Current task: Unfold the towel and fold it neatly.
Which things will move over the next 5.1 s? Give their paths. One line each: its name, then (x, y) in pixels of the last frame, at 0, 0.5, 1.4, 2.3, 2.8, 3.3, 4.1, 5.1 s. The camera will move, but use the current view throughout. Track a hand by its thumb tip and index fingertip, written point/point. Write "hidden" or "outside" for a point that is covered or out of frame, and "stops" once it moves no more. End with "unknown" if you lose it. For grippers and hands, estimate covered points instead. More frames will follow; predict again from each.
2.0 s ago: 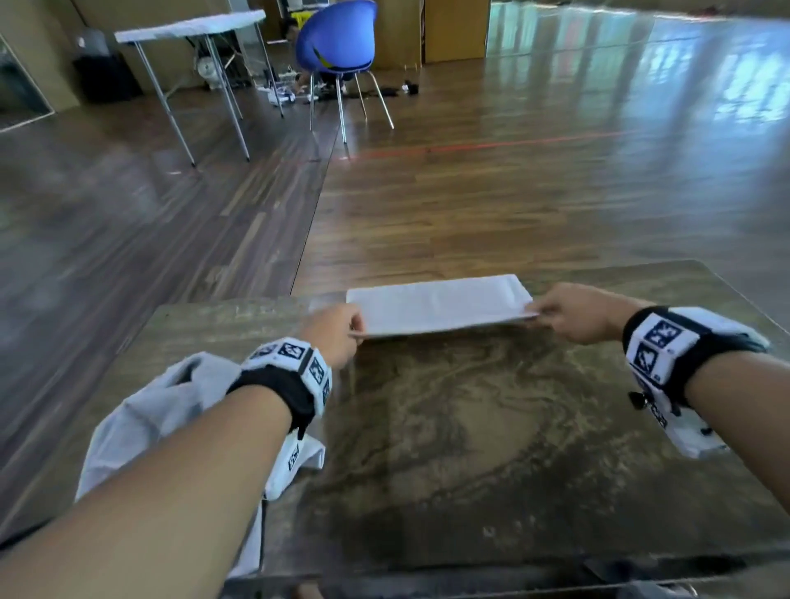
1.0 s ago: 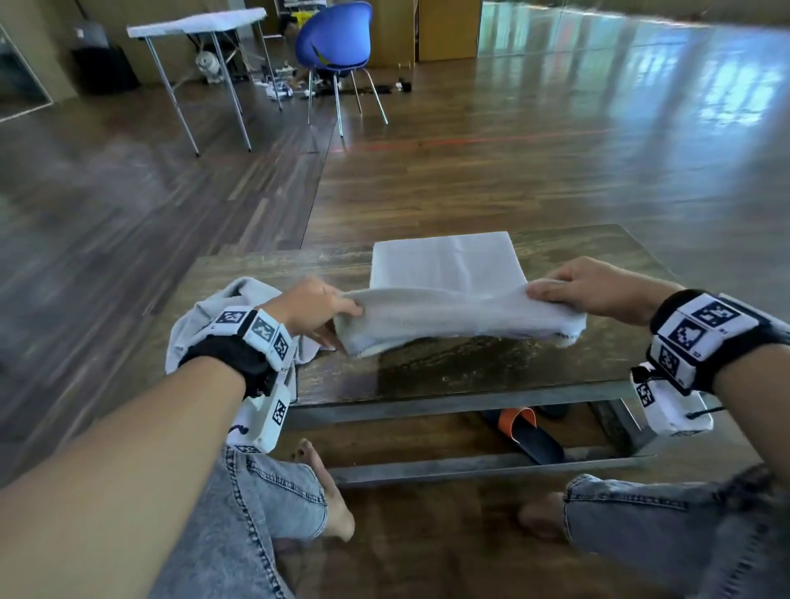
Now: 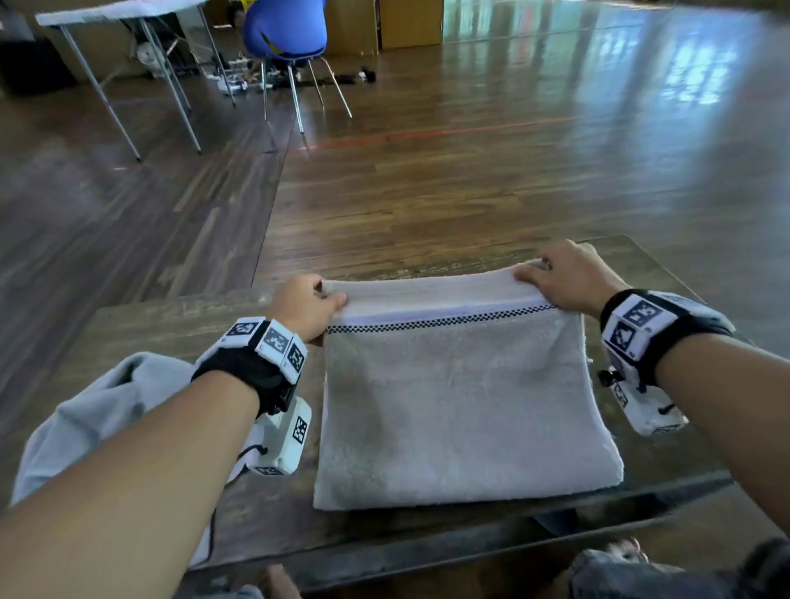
grey towel with checkered stripe: (457, 393) (458, 403) (492, 426) (498, 426) (497, 426) (481, 412) (438, 317) (446, 423)
left hand: (346, 295)/(330, 306) (388, 305)/(388, 306) (494, 333)/(498, 337) (512, 337)/(503, 339) (511, 335)/(494, 354) (459, 354)/(401, 362) (312, 194)/(290, 181) (310, 435)/(307, 446)
right hand: (515, 270)/(548, 284) (503, 303)/(508, 298) (505, 347)/(506, 342) (519, 343)/(516, 339) (511, 339)/(513, 338) (574, 294)/(575, 301) (594, 174)/(601, 179) (571, 407)/(575, 423)

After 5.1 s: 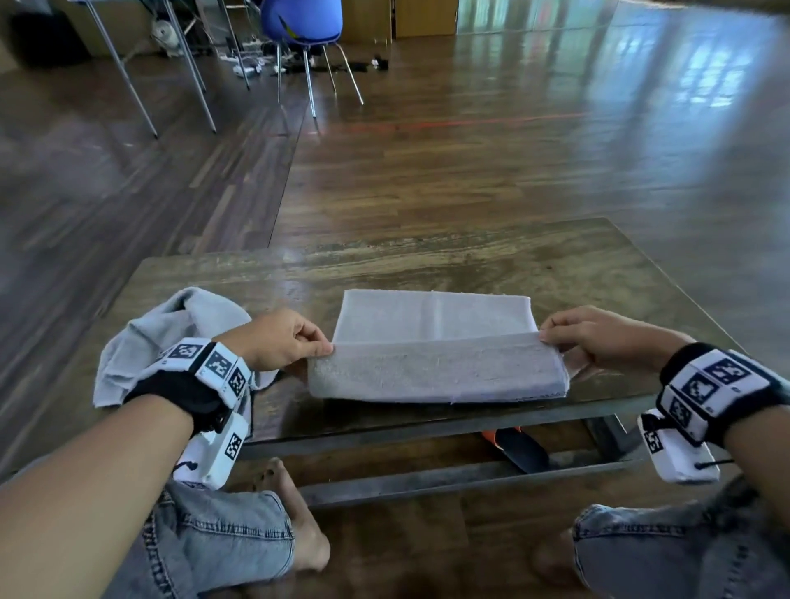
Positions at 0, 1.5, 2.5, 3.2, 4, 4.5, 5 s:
grey towel with checkered stripe: (438, 346) (444, 245) (438, 316) (434, 316) (436, 343) stops
left hand: (330, 351)/(328, 359) (335, 260)/(334, 258) (327, 328)/(323, 334) (369, 326)/(373, 310) (427, 337)/(419, 305) (423, 340)/(413, 305) (404, 343)/(386, 307)
right hand: (537, 338)/(540, 351) (553, 262)/(557, 253) (545, 328)/(549, 326) (503, 327)/(503, 310) (434, 341)/(427, 306) (446, 341)/(453, 305) (475, 335)/(503, 302)

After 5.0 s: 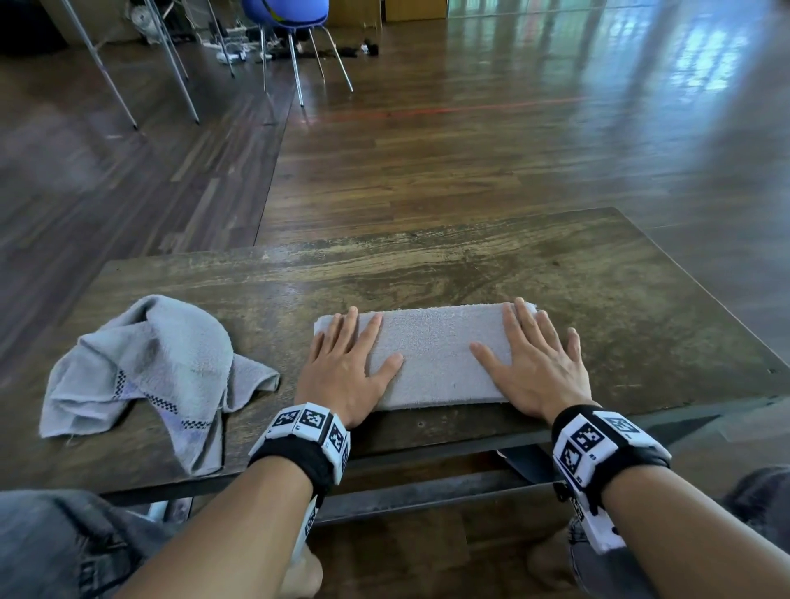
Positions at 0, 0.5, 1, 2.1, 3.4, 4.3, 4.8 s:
grey towel with checkered stripe: (434, 356) (423, 337) (411, 334) (407, 316) (428, 341) (433, 354) (426, 353)
left hand: (397, 354)/(377, 312) (393, 344)/(357, 315) (346, 375)/(363, 348) (349, 303)/(363, 322) (388, 298)/(374, 307) (419, 341)/(420, 313) (422, 332)/(410, 293)
right hand: (477, 343)/(507, 304) (444, 353)/(448, 331) (497, 413)/(452, 351) (448, 395)/(437, 371) (465, 310)/(479, 296) (461, 304)/(467, 305) (428, 327)/(437, 290)

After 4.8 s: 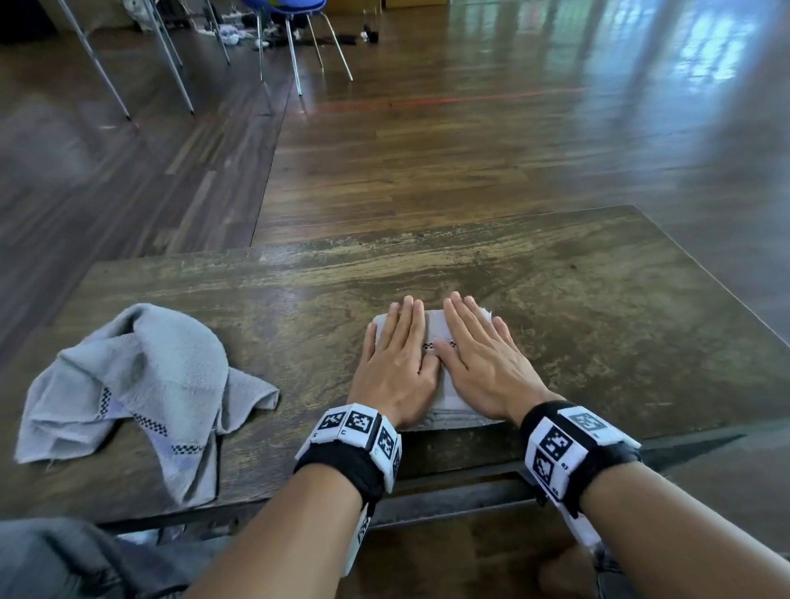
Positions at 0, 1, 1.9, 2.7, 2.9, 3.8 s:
left hand: (432, 345)/(418, 301) (494, 415)/(485, 376) (511, 406)/(512, 414) (516, 421)/(513, 419) (517, 418)/(516, 417) (487, 403)/(470, 320)
right hand: (439, 340)/(448, 298) (500, 378)/(497, 330) (505, 391)/(494, 349) (490, 365)/(504, 366) (490, 366)/(519, 385) (449, 346)/(446, 316)

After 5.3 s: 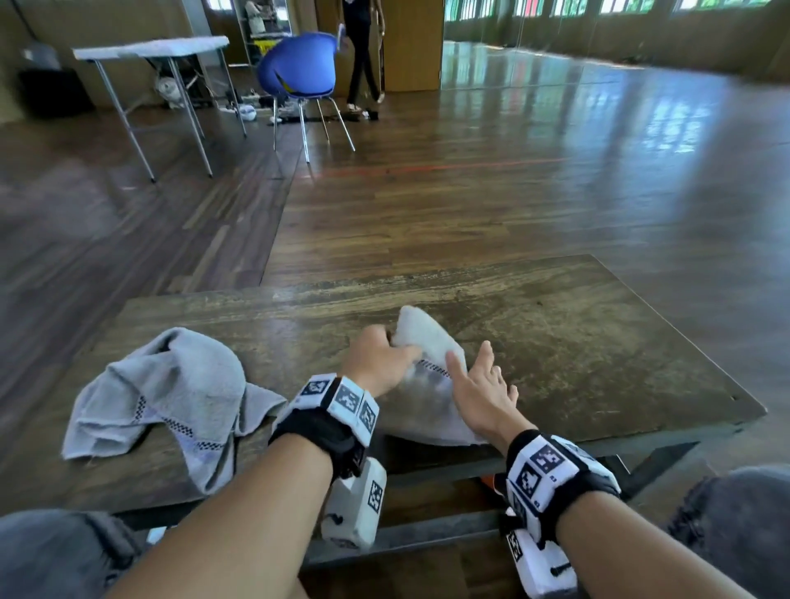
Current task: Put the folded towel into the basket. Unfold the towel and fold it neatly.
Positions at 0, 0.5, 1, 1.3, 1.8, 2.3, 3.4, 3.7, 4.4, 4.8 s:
grey towel with checkered stripe: (423, 380) (260, 240) outside outside outside outside outside outside hidden hidden
grey towel with checkered stripe: (170, 401) (170, 401) (170, 401) (170, 401) (170, 401) (170, 401) (170, 401) (170, 401) (170, 401) (129, 381)
left hand: (417, 352)/(404, 359) (207, 194)/(197, 193) outside outside outside outside outside outside outside (187, 405)/(183, 390)
right hand: (450, 353)/(486, 343) (314, 206)/(350, 193) outside outside outside outside unknown

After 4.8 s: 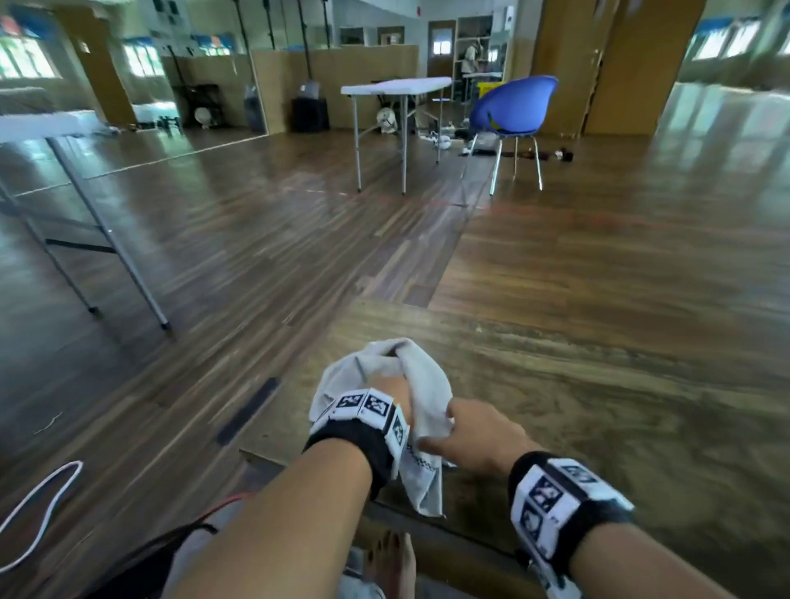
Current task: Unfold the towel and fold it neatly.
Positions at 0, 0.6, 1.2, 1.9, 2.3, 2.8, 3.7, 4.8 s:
grey towel with checkered stripe: (401, 389) (502, 375) (621, 362) (638, 386) (613, 384) (618, 372) (582, 503) (585, 304)
left hand: (406, 414)/(399, 396) (503, 309)/(495, 342) (756, 242)/outside (686, 260)/(694, 296) (788, 284)/(780, 249) (696, 256)/(688, 258) (604, 444)/(570, 431) (548, 266)/(566, 271)
right hand: (413, 444)/(444, 431) (562, 297)/(589, 286) (760, 297)/(789, 255) (769, 326)/outside (783, 277)/outside outside (666, 473)/(685, 489) (737, 282)/(718, 276)

